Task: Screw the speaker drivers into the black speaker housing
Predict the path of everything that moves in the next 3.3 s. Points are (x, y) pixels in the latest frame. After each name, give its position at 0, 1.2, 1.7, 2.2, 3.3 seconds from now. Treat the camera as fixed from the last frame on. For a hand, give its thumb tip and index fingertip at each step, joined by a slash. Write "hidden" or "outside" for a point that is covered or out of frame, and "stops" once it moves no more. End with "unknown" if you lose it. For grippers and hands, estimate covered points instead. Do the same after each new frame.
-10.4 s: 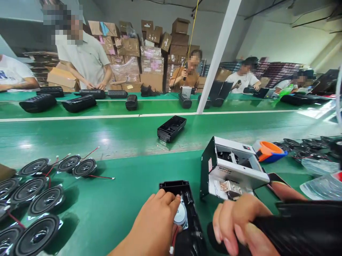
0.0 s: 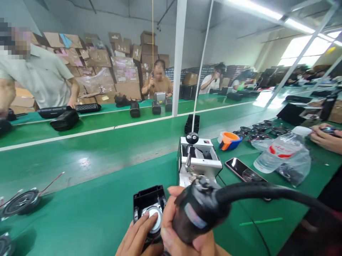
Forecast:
black electric screwdriver: (193, 212) hidden (220, 236) (237, 235) (204, 226)
black speaker housing: hidden (172, 225) (171, 228) (166, 226) (149, 209)

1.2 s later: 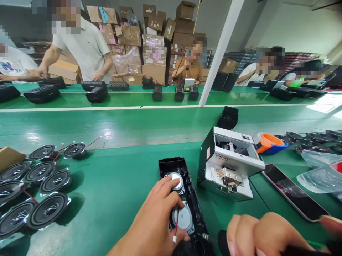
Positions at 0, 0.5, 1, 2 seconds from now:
black electric screwdriver: hidden (277, 232) (302, 240) (243, 217)
black speaker housing: (183, 205) (181, 206) (182, 204) (174, 187)
left hand: (178, 233)/(183, 212) (175, 232)/(183, 213) (174, 231)/(183, 213) (175, 205)/(199, 191)

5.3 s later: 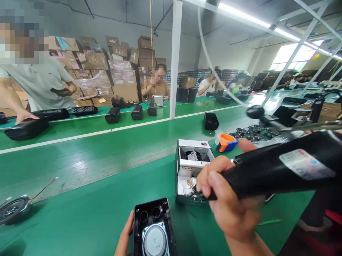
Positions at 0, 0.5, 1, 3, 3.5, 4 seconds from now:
black electric screwdriver: (273, 171) (233, 177) hidden (196, 221) (257, 171) (227, 247)
silver-backed speaker driver: hidden hidden (152, 236) hidden hidden (145, 233)
right hand: (208, 172)/(232, 146) (200, 184)/(209, 160) unknown

